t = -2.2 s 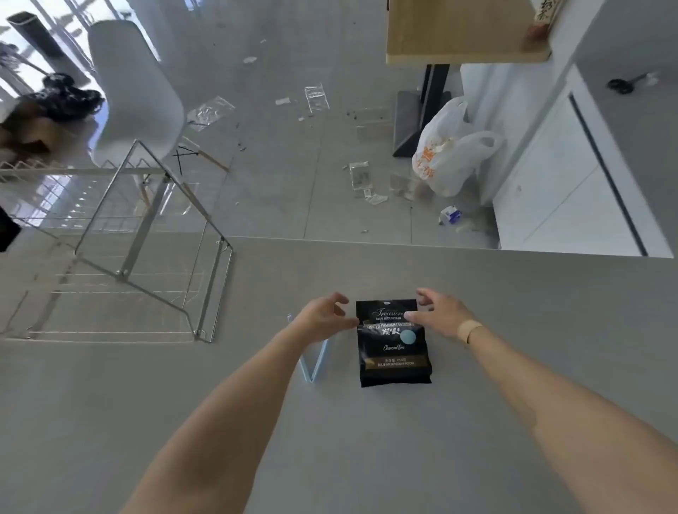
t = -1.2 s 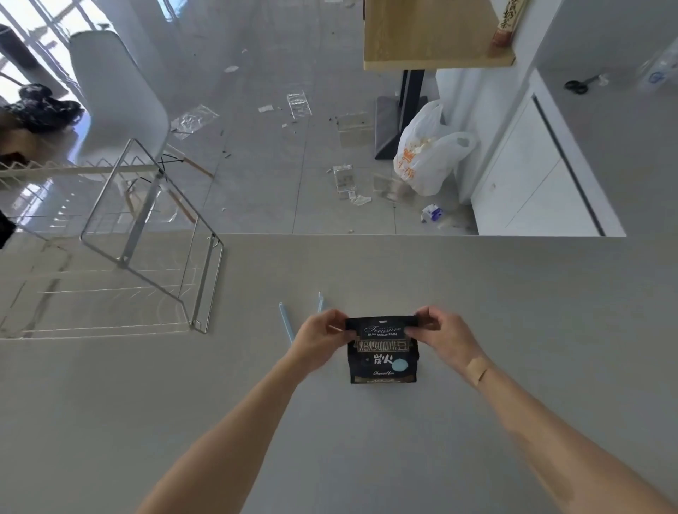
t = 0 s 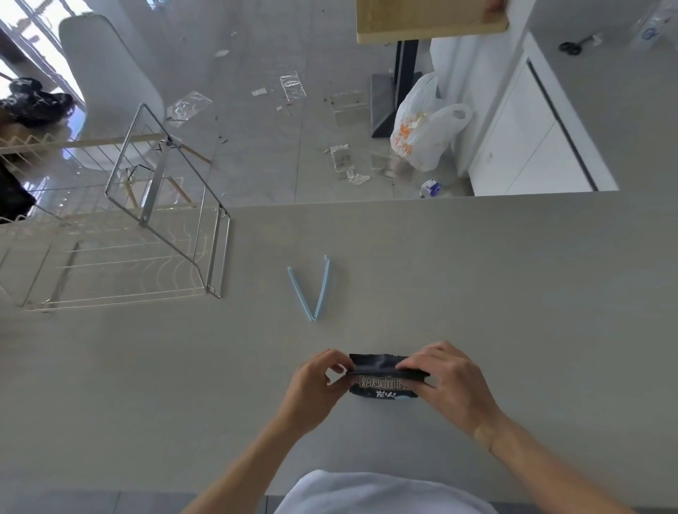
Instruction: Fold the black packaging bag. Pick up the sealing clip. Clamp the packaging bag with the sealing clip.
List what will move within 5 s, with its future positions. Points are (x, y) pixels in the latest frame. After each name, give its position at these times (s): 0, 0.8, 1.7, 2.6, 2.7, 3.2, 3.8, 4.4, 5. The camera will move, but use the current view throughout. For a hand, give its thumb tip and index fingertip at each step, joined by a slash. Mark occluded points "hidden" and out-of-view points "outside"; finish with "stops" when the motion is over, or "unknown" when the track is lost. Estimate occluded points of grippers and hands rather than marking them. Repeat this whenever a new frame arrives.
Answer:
small black packaging bag: (385, 377) (386, 371) (387, 376) (391, 379) (390, 379) (396, 381) (420, 387) stops
light blue sealing clip: (310, 291) (311, 287) (370, 375) (392, 372) (392, 372) (400, 377) (437, 378) stops
left hand: (352, 377)/(353, 373) (321, 308)/(311, 309) (328, 380)/(333, 375) (368, 380)/(371, 355) (369, 379)/(372, 355) (372, 381)/(378, 362) (434, 379)/(428, 367) (428, 375)/(429, 366) (418, 373)/(424, 369)
right hand: (404, 384)/(402, 371) (408, 373)/(403, 360) (411, 377)/(406, 366) (416, 389)/(424, 358) (421, 401)/(431, 357) (426, 388)/(435, 373) (430, 382)/(441, 375) (445, 375)/(443, 372) (441, 373)/(441, 372)

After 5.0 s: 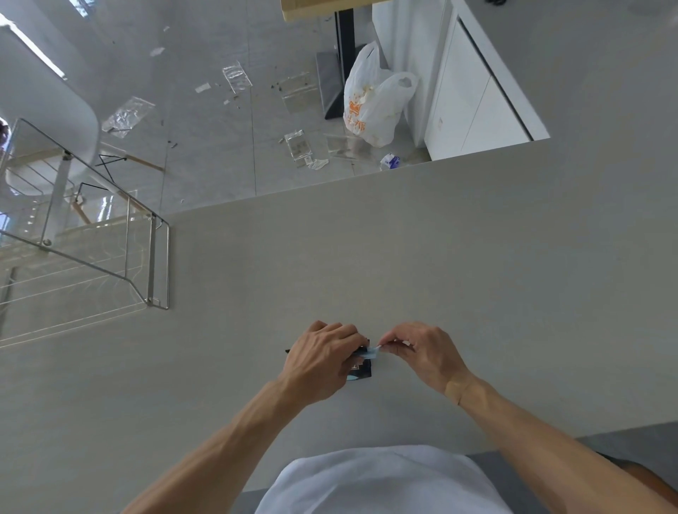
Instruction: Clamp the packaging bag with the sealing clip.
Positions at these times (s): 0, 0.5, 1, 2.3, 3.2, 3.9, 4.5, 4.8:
small black packaging bag: (359, 365) (361, 366) (363, 367) (364, 367) (346, 366) (351, 364) (325, 364) (325, 363)
light blue sealing clip: (366, 353) (369, 354) (368, 354) (370, 353) (341, 358) (352, 356) (312, 356) (312, 354)
left hand: (358, 351)/(365, 346) (371, 354)/(374, 346) (368, 353)/(373, 349) (364, 355)/(377, 339) (347, 356)/(345, 346) (354, 346)/(352, 349) (300, 358)/(299, 351) (306, 355)/(302, 349)
right hand: (382, 347)/(382, 345) (384, 351)/(385, 347) (384, 353)/(386, 349) (385, 349)/(386, 345) (355, 359)/(355, 350) (362, 358)/(360, 344) (316, 348)/(320, 344) (304, 347)/(313, 340)

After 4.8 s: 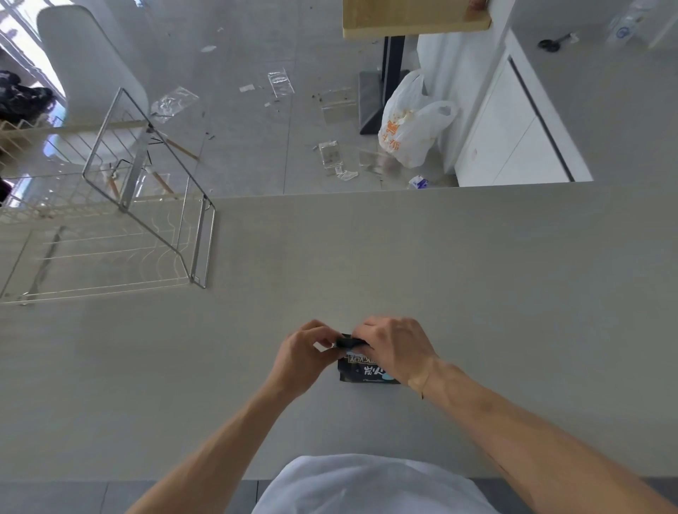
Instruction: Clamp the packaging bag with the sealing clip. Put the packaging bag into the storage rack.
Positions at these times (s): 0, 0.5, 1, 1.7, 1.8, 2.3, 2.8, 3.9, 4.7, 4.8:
small black packaging bag: (364, 361) (366, 362) (369, 363) (374, 364) (374, 362) (377, 362) (367, 340) outside (4, 159) (9, 164)
light blue sealing clip: (353, 351) (360, 354) (364, 357) (374, 354) (374, 354) (377, 350) (367, 319) outside outside (3, 147)
left hand: (345, 351)/(342, 344) (352, 353)/(347, 348) (352, 354)/(348, 350) (344, 360)/(343, 350) (351, 376)/(346, 342) (358, 383)/(351, 342) (344, 368)/(327, 316) outside outside outside
right hand: (349, 341)/(355, 337) (356, 345)/(356, 343) (358, 350)/(358, 343) (400, 361)/(403, 349) (395, 373)/(401, 337) (399, 382)/(403, 341) (397, 360)/(403, 311) outside (22, 177)/(34, 139) (27, 181)/(37, 143)

